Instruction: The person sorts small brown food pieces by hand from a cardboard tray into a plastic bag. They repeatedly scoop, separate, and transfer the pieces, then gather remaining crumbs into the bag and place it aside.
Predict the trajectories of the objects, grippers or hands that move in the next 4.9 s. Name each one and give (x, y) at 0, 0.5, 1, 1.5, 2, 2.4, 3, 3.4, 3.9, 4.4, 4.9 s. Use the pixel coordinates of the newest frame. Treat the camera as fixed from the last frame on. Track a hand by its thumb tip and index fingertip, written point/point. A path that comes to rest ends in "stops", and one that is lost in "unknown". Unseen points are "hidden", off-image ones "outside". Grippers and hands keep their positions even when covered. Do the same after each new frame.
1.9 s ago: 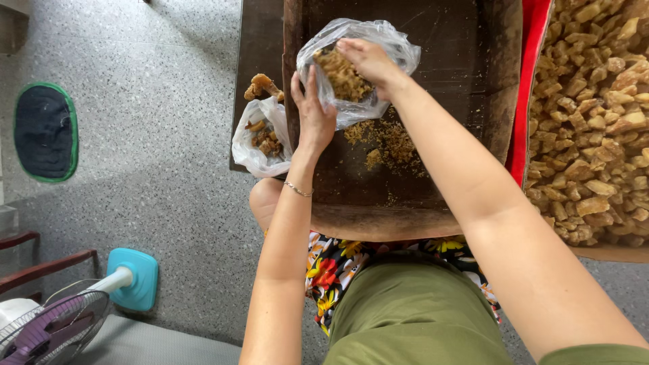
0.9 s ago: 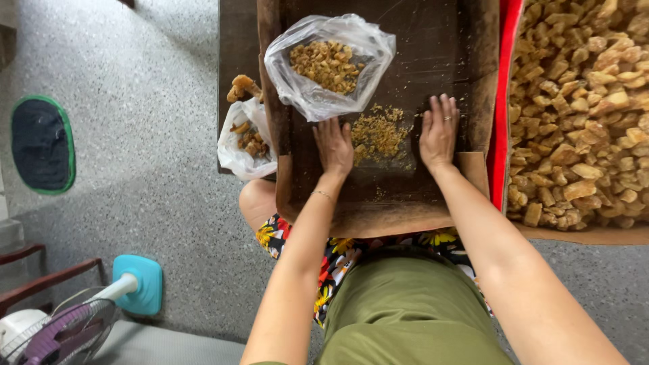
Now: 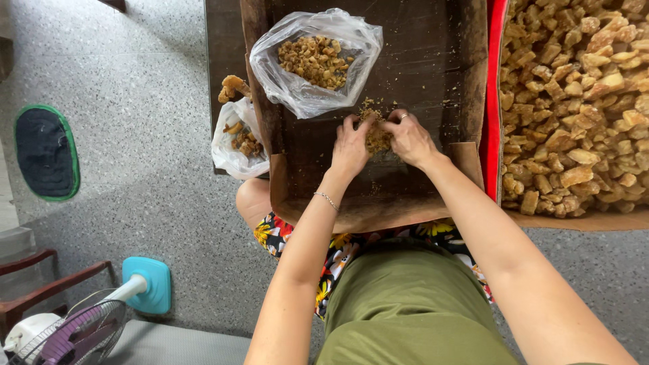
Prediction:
left hand: (364, 148)/(370, 120) (366, 125)/(371, 117) (366, 131)/(364, 126) (367, 133)/(372, 129) (359, 125)/(362, 122) (350, 117)/(364, 121) (345, 126)/(358, 127) (337, 137)/(350, 125) (292, 92)/(304, 87) (353, 131)/(362, 110) (362, 153)/(360, 121)
right hand: (398, 140)/(381, 128) (400, 143)/(397, 126) (397, 139)/(395, 120) (396, 140)/(395, 122) (397, 138)/(396, 121) (397, 137)/(396, 121) (397, 137)/(395, 121) (397, 137)/(396, 122) (396, 138)/(395, 122) (399, 120)/(374, 101) (386, 150)/(376, 118)

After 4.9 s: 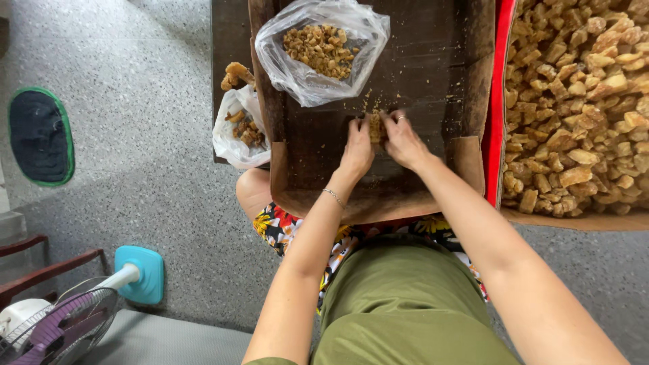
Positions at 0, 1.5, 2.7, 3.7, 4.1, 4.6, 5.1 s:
left hand: (367, 146)/(366, 113) (329, 128)/(332, 113) (327, 141)/(328, 117) (328, 142)/(329, 116) (327, 146)/(329, 117) (328, 143)/(329, 117) (330, 138)/(329, 114)
right hand: (391, 143)/(382, 111) (409, 66)/(412, 54) (398, 113)/(393, 110) (393, 148)/(398, 128) (381, 156)/(373, 131) (399, 153)/(381, 140) (398, 120)/(386, 117)

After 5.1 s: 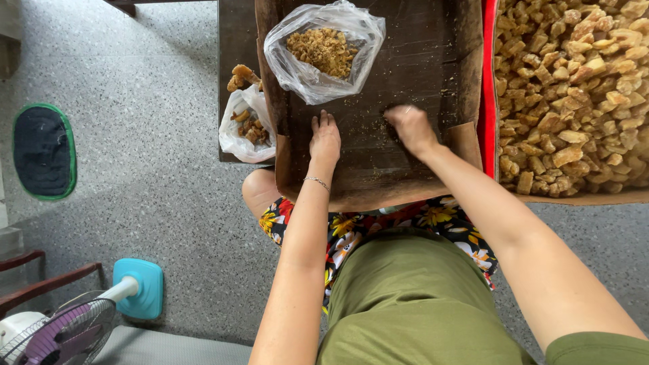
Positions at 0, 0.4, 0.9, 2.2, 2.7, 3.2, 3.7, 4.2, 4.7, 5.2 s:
clear plastic bag of brown crumbs: (323, 53) (323, 53) (323, 53) (323, 53) (323, 53) (323, 53) (323, 53) (321, 45) (302, 5) outside
left hand: (330, 135)/(329, 113) (332, 141)/(331, 113) (333, 140)/(331, 112) (329, 138)/(332, 112) (327, 137)/(330, 116) (329, 139)/(331, 115) (334, 138)/(334, 114) (313, 78)/(284, 51) (270, 19)/outside outside
right hand: (394, 114)/(383, 111) (331, 37)/(331, 33) (342, 52)/(316, 38) (392, 135)/(387, 114) (410, 129)/(420, 105) (411, 140)/(401, 134) (371, 76)/(365, 70) (330, 42)/(323, 40) outside outside

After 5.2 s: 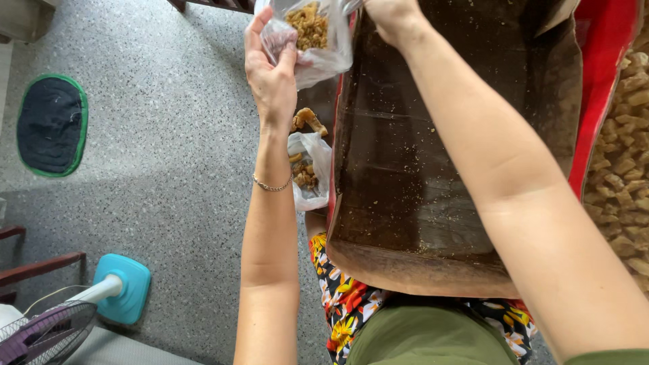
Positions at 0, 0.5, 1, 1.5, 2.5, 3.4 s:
clear plastic bag of brown crumbs: (307, 35) (335, 66) stops
dark brown cardboard tray: (448, 142) (448, 142) (448, 142) (434, 137) (445, 135) (443, 128)
left hand: (292, 40)/(271, 9) (313, 107)/(302, 75) (486, 217)/(484, 188) (552, 276)/(536, 224) (563, 290)/(561, 233) (404, 143)/(390, 122)
right hand: outside (408, 67)/(406, 47) (533, 169)/(531, 153) (575, 176)/(596, 136) (582, 186)/(611, 148) (575, 179)/(600, 141)

